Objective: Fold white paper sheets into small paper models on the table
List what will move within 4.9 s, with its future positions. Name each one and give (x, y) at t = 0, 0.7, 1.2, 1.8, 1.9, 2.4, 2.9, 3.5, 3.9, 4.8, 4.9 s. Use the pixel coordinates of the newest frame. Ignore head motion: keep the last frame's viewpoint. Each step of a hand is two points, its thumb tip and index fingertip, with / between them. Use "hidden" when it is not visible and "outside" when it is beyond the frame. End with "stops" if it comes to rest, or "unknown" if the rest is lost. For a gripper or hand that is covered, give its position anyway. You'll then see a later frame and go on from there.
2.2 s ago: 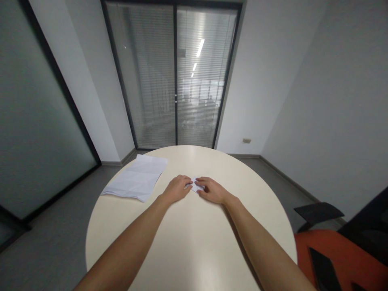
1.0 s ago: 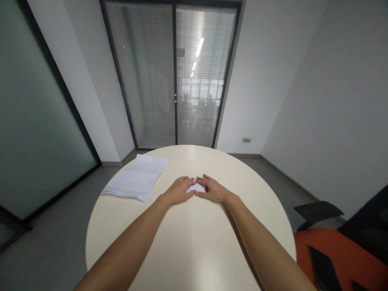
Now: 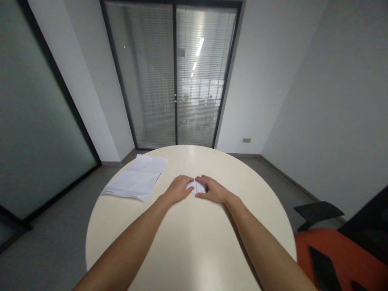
folded white paper boat: (196, 186) (196, 182) (197, 178) (197, 177) (197, 177) (197, 179) (196, 179) (196, 174) (196, 169) (199, 174) (199, 176)
left hand: (193, 187)/(195, 181) (191, 181)/(194, 174) (194, 177)/(196, 175) (194, 177)/(196, 177) (195, 177)/(197, 177) (194, 177)/(196, 177) (193, 176)/(194, 176) (184, 170)/(184, 169) (179, 165)/(178, 166) (186, 170)/(187, 171) (187, 171)/(189, 171)
right hand: (196, 196)/(194, 180) (198, 188)/(197, 173) (201, 177)/(200, 176) (201, 177)/(198, 177) (201, 177)/(198, 178) (200, 178)/(198, 177) (201, 177)/(200, 177) (209, 171)/(210, 171) (213, 169)/(214, 169) (199, 185)/(203, 162) (199, 185)/(202, 163)

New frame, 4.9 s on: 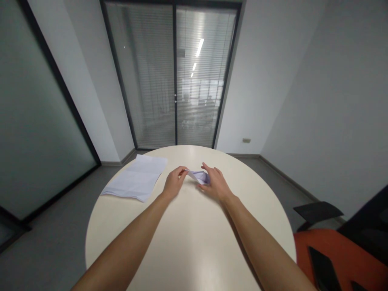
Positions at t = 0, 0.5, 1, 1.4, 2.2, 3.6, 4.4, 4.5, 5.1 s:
folded white paper boat: (199, 176) (196, 177) (196, 182) stops
left hand: (187, 171)/(188, 172) (190, 177)/(193, 167) (193, 180)/(196, 179) (192, 181)/(195, 180) (191, 187)/(196, 183) (191, 186)/(194, 184) stops
right hand: (199, 185)/(201, 164) (201, 181)/(199, 174) (198, 180)/(197, 178) (199, 182)/(195, 178) (199, 187)/(192, 182) (202, 187)/(195, 185) (202, 185)/(198, 186) stops

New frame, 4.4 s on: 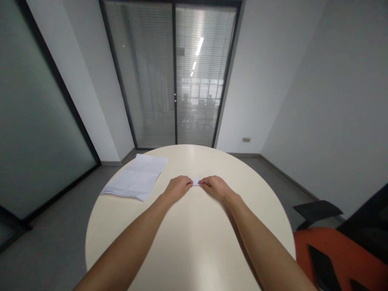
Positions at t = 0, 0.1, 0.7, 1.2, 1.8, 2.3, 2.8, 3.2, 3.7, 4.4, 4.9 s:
folded white paper boat: (196, 182) (196, 182) (196, 181) (196, 182) (196, 180) (198, 180) (197, 178) (198, 176) (195, 173) (197, 179) (194, 176)
left hand: (191, 184)/(193, 185) (191, 184)/(193, 185) (190, 184)/(193, 184) (191, 186)/(192, 185) (189, 184)/(193, 177) (188, 182)/(193, 176) (186, 180)/(190, 171) (185, 179)/(189, 172) (188, 177)/(189, 175) (190, 185)/(197, 182) (182, 181)/(189, 175)
right hand: (202, 184)/(198, 185) (202, 184)/(198, 185) (202, 183)/(199, 184) (204, 186)/(201, 185) (204, 182)/(201, 177) (206, 181)/(206, 178) (207, 182)/(203, 175) (209, 178)/(207, 172) (203, 182)/(199, 174) (197, 193)/(193, 184) (193, 195)/(187, 186)

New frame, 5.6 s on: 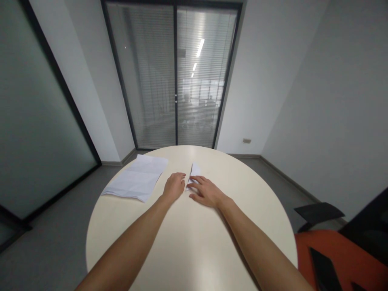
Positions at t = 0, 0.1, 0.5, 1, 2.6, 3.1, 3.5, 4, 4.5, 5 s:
folded white paper boat: (194, 175) (194, 175) (206, 169) (222, 161) (229, 159) stops
white paper sheet: (137, 177) (137, 177) (137, 177) (137, 177) (136, 174) (137, 174) (140, 171) (182, 177) (198, 188) (202, 190)
left hand: (183, 181)/(186, 176) (183, 181)/(186, 177) (183, 181)/(185, 178) (182, 180)/(185, 177) (154, 175)/(156, 177) (155, 174)/(154, 176) (157, 167)/(156, 171) (194, 186)/(194, 188) (197, 186)/(198, 186) (195, 189)/(195, 180)
right hand: (191, 196)/(187, 187) (191, 195)/(187, 187) (205, 182)/(202, 180) (224, 170)/(221, 169) (223, 178)/(223, 172) (223, 177)/(222, 174) (223, 178)/(222, 175) (225, 173)/(225, 165) (199, 183)/(200, 175) (196, 184)/(195, 176)

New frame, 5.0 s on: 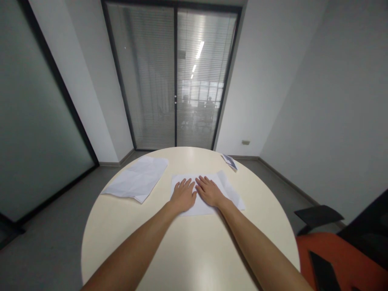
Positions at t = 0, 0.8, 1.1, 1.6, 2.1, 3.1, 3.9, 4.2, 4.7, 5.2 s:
left hand: (196, 192)/(195, 183) (194, 190)/(191, 180) (195, 190)/(193, 180) (195, 190)/(192, 180) (186, 185)/(183, 176) (189, 187)/(184, 178) (192, 188)/(187, 186) (192, 188)/(194, 179) (190, 188)/(189, 180) (189, 187)/(189, 180)
right hand: (196, 187)/(196, 179) (209, 181)/(213, 175) (195, 186)/(194, 178) (211, 180)/(216, 173) (199, 186)/(204, 177) (203, 184)/(207, 176) (208, 182)/(210, 178) (207, 184)/(207, 178) (201, 189)/(201, 179) (203, 190)/(202, 182)

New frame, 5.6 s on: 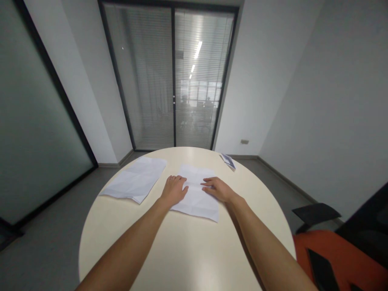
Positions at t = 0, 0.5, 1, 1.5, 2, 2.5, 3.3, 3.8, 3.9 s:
white paper sheet: (196, 190) (198, 186) (197, 184) (197, 170) (193, 184) (197, 191) stops
left hand: (187, 186)/(187, 181) (180, 181)/(184, 180) (178, 175)/(180, 174) (181, 170)/(182, 171) (178, 179)/(179, 176) (188, 192)/(190, 182) (191, 189)/(192, 177) (194, 193)/(193, 182) (192, 192)/(190, 181)
right hand: (203, 189)/(201, 186) (210, 185)/(208, 183) (213, 175)/(214, 178) (216, 172)/(214, 171) (212, 188)/(211, 188) (207, 175)/(203, 175) (204, 184)/(209, 176) (194, 190)/(195, 180) (198, 188)/(200, 178)

